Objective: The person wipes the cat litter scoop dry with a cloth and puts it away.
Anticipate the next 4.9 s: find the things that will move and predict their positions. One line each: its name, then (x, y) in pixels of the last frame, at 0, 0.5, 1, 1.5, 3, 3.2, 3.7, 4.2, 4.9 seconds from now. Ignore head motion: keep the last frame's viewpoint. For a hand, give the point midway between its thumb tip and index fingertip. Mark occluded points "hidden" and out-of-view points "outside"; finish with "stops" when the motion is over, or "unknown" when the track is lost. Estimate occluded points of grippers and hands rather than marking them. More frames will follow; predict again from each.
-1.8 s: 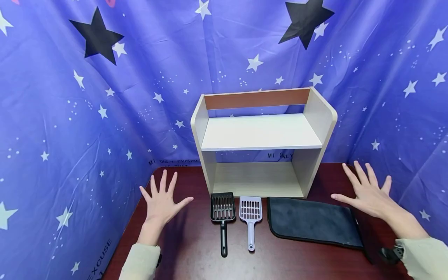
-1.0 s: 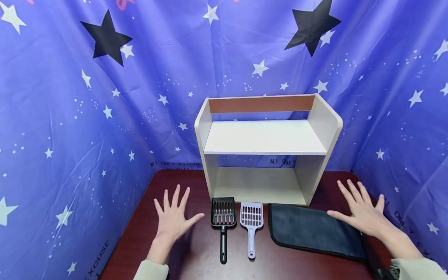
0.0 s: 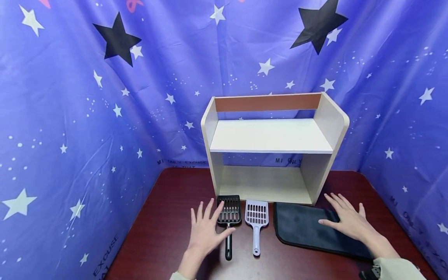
lavender litter scoop: (257, 221) (257, 221) (257, 221) (257, 221) (254, 216) (253, 216) (253, 214) (250, 207) (251, 207)
dark gray cloth: (321, 229) (321, 229) (321, 229) (321, 229) (312, 230) (310, 230) (302, 223) (302, 229) (292, 233)
left hand: (232, 216) (249, 226) (260, 233) (261, 240) (249, 237) (247, 235) (244, 233) (237, 225) (235, 223)
right hand: (326, 208) (322, 213) (322, 209) (326, 209) (319, 212) (317, 210) (310, 206) (300, 208) (288, 211)

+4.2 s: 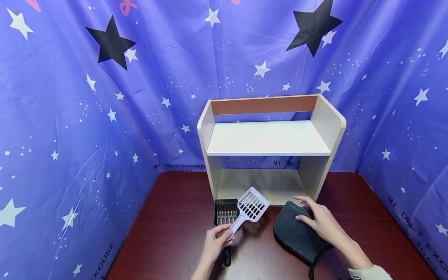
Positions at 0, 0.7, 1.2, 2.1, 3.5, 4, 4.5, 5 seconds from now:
lavender litter scoop: (248, 211) (250, 210) (246, 213) (254, 220) (256, 221) (257, 223) (257, 223) (252, 224)
dark gray cloth: (300, 232) (290, 237) (278, 229) (275, 228) (282, 228) (280, 230) (280, 229) (276, 232)
left hand: (235, 229) (233, 227) (230, 227) (241, 226) (239, 230) (244, 232) (241, 232) (233, 231)
right hand: (298, 210) (286, 214) (280, 211) (273, 207) (282, 205) (277, 209) (281, 207) (281, 211)

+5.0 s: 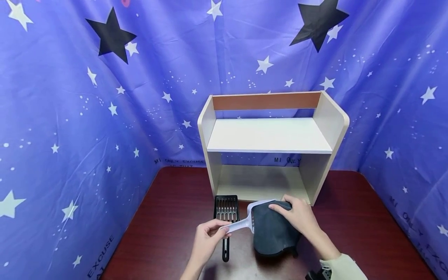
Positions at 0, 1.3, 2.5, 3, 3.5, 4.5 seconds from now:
dark gray cloth: (275, 229) (277, 226) (276, 224) (276, 225) (277, 227) (283, 223)
right hand: (281, 209) (285, 203) (282, 203) (279, 202) (283, 203) (291, 201)

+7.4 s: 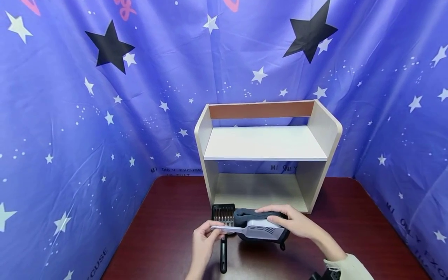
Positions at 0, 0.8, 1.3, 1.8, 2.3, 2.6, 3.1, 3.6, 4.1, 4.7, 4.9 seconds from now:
lavender litter scoop: (253, 230) (250, 228) (247, 224) (247, 224) (255, 226) (252, 226) (249, 224) (245, 221) (245, 220) (252, 225) (250, 227)
dark gray cloth: (262, 219) (268, 220) (276, 227) (280, 226) (268, 215) (264, 216) (268, 218) (275, 222) (278, 221) (262, 213) (262, 215)
left hand: (225, 228) (222, 225) (218, 223) (220, 226) (227, 227) (224, 224) (223, 222) (219, 219) (219, 220) (225, 224) (224, 225)
right hand: (265, 216) (271, 216) (279, 215) (284, 214) (272, 208) (268, 210) (269, 211) (277, 209) (281, 206) (267, 206) (265, 211)

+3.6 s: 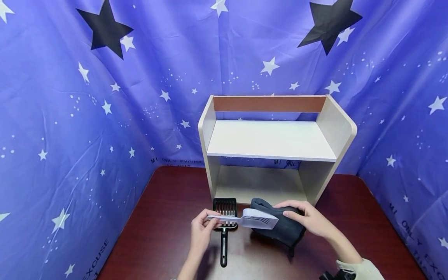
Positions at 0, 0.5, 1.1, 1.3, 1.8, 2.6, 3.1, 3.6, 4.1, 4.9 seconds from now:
lavender litter scoop: (249, 220) (249, 219) (256, 225) (254, 226) (253, 229) (249, 227) (254, 229) (253, 229) (250, 226) (240, 212)
dark gray cloth: (280, 224) (284, 223) (268, 215) (267, 217) (279, 228) (284, 232) (269, 220) (271, 222) (279, 228) (284, 230)
left hand: (222, 218) (222, 219) (228, 223) (227, 224) (226, 225) (222, 226) (227, 226) (227, 225) (223, 223) (216, 219)
right hand: (283, 211) (287, 207) (272, 208) (271, 213) (278, 218) (286, 217) (272, 212) (271, 216) (277, 217) (290, 213)

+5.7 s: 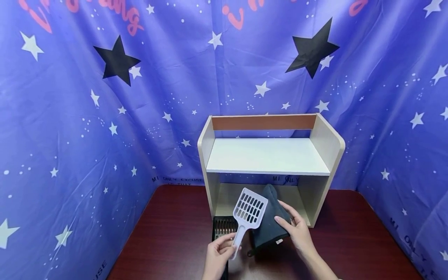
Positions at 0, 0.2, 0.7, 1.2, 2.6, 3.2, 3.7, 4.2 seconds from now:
lavender litter scoop: (246, 217) (248, 222) (246, 223) (246, 220) (252, 223) (250, 219) (250, 216) (239, 209)
dark gray cloth: (271, 221) (270, 223) (267, 231) (266, 237) (280, 228) (270, 241) (263, 245) (266, 247)
left hand: (239, 242) (245, 249) (249, 250) (247, 246) (251, 248) (252, 244) (251, 240) (240, 232)
right hand: (281, 211) (278, 213) (272, 219) (270, 225) (283, 212) (275, 225) (263, 236) (271, 235)

